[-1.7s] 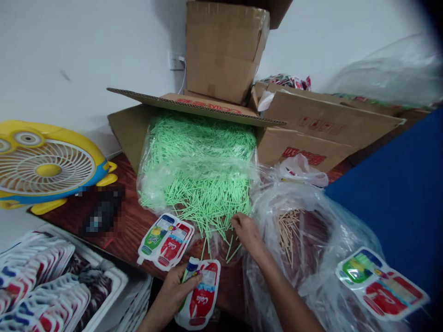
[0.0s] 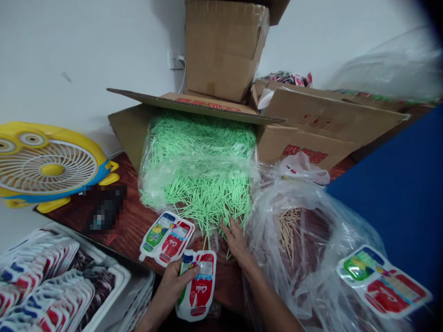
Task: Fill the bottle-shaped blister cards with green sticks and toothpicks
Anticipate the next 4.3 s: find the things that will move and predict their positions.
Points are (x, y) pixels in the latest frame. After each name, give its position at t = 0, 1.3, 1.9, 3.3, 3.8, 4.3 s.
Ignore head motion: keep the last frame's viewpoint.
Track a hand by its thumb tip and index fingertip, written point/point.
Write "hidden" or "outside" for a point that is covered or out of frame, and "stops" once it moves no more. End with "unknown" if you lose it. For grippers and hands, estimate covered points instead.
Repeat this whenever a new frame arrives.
bottle-shaped cola and lemon soda pack: (196, 284) (203, 282) (215, 278) (250, 274) stops
bunch of green sticks: (227, 222) (232, 225) (235, 229) hidden hidden hidden
bunch of tan toothpicks: hidden hidden hidden hidden (309, 228) (310, 238)
left hand: (201, 266)/(199, 270) (205, 266)/(203, 271) (218, 262)/(217, 266) (256, 263)/(248, 267) (256, 262)/(249, 264) (261, 264)/(251, 263)
right hand: (224, 223)/(221, 221) (232, 225)/(228, 226) (234, 226)/(232, 223) (288, 229)/(286, 226) (305, 229)/(297, 232) (306, 238)/(301, 237)

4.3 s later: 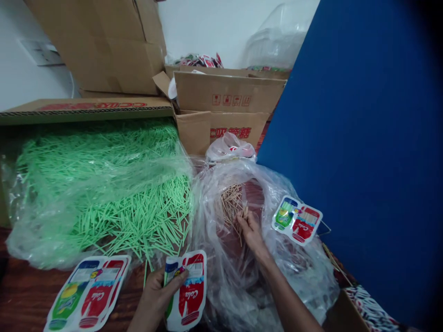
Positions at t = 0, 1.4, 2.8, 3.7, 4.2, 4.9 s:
bottle-shaped cola and lemon soda pack: (185, 289) (186, 294) (188, 290) (186, 275) (189, 264) (193, 261)
bunch of tan toothpicks: (243, 215) (242, 230) (202, 247) (190, 261) (195, 251) hidden
left hand: (190, 274)/(186, 274) (190, 278)/(189, 281) (185, 279)/(187, 275) (181, 267)/(179, 262) (183, 259)/(181, 253) (193, 263)/(189, 266)
right hand: (239, 217)/(237, 217) (241, 228)/(237, 229) (196, 251)/(193, 252) (185, 274)/(183, 255) (192, 262)/(189, 249) (196, 258)/(193, 255)

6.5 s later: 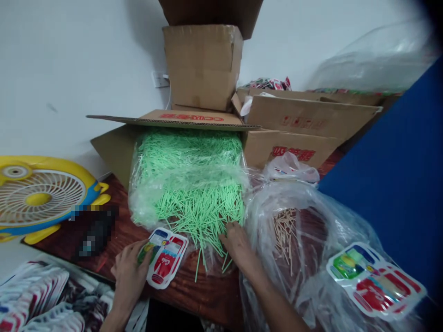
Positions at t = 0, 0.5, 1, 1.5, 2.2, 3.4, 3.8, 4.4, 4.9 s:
bottle-shaped cola and lemon soda pack: (161, 257) (160, 258) (155, 258) (150, 254) (176, 255) (213, 283) (219, 289) (224, 296) (227, 295)
bunch of green sticks: hidden hidden (226, 224) (224, 237) (224, 235) (223, 242) (228, 245) (235, 248) (234, 249)
left hand: (149, 248)/(149, 242) (151, 242)/(149, 240) (149, 239)/(148, 236) (147, 245)/(146, 239) (171, 242)/(171, 246) (210, 255)/(204, 266) (214, 261)/(202, 275) (220, 263)/(211, 275) (224, 269)/(222, 273)
right hand: (223, 233)/(225, 230) (223, 229)/(220, 228) (223, 226)/(222, 231) (218, 238)/(217, 236) (223, 230)/(224, 228) (223, 248)/(222, 252) (227, 249)/(227, 255) (232, 254)/(233, 260) (231, 256)/(234, 262)

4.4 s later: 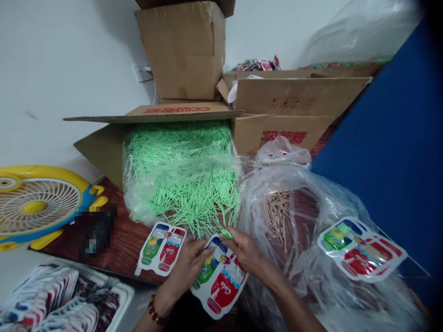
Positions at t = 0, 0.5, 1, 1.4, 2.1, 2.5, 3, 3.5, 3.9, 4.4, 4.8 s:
bottle-shaped cola and lemon soda pack: (218, 277) (221, 276) (219, 285) (228, 286) (233, 286) (233, 278) (232, 274) (234, 272) (232, 265) (235, 256) (239, 258)
bunch of green sticks: (227, 233) (227, 235) (226, 237) (248, 230) (240, 234) (235, 237) (221, 253) (223, 253) (222, 249) (225, 241) (228, 242)
left hand: (213, 248)/(206, 260) (217, 254)/(217, 258) (216, 255)/(215, 268) (217, 259)/(219, 272) (223, 254)/(224, 267) (222, 251)/(226, 257) (221, 248)/(229, 243) (223, 247)/(230, 243) (222, 245)/(228, 238) (227, 248)/(228, 240) (231, 251)/(232, 242)
right hand: (224, 240)/(225, 245) (224, 242)/(227, 246) (223, 242)/(225, 248) (246, 223)/(243, 224) unknown

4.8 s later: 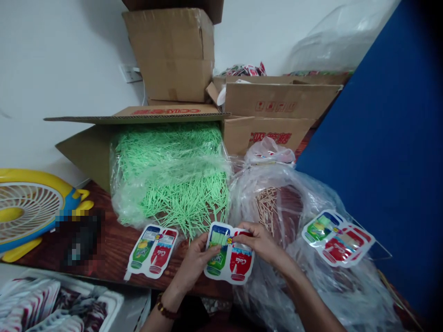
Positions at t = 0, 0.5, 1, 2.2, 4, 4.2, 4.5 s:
bottle-shaped cola and lemon soda pack: (229, 253) (228, 256) (225, 257) (225, 274) hidden (232, 265) (236, 268)
left hand: (222, 247)/(222, 239) (224, 251)/(224, 244) (220, 252)/(222, 247) (227, 261)/(225, 248) unknown
right hand: (233, 238)/(236, 241) (233, 238)/(236, 241) (232, 235)/(233, 239) (231, 253)/(234, 259) unknown

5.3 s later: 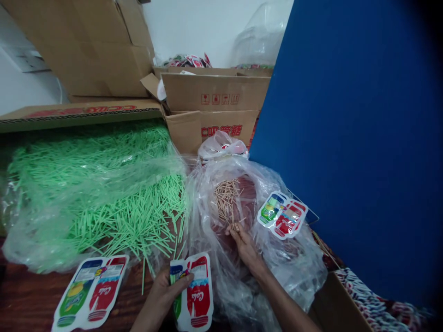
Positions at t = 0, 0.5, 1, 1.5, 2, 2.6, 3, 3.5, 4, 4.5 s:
bottle-shaped cola and lemon soda pack: (191, 291) (202, 286) (200, 287) (195, 267) (192, 259) (201, 245) (203, 245) (279, 216) (278, 220) (278, 220)
bunch of tan toothpicks: (234, 228) (230, 224) (213, 233) (199, 246) (200, 246) (211, 237) hidden hidden hidden hidden
left hand: (194, 275)/(193, 279) (203, 269)/(203, 270) (200, 268)/(200, 265) (195, 258)/(197, 254) (191, 253)/(190, 251) (197, 247)/(189, 247) (201, 245)/(194, 249) (182, 253)/(182, 243) (61, 298)/(57, 294) (71, 292)/(70, 287)
right hand: (232, 229)/(229, 234) (230, 218)/(230, 216) (213, 229)/(212, 227) (203, 237)/(194, 226) (195, 258)/(192, 245) (208, 247)/(206, 238) (227, 242)/(215, 240) (294, 204)/(291, 207) unknown

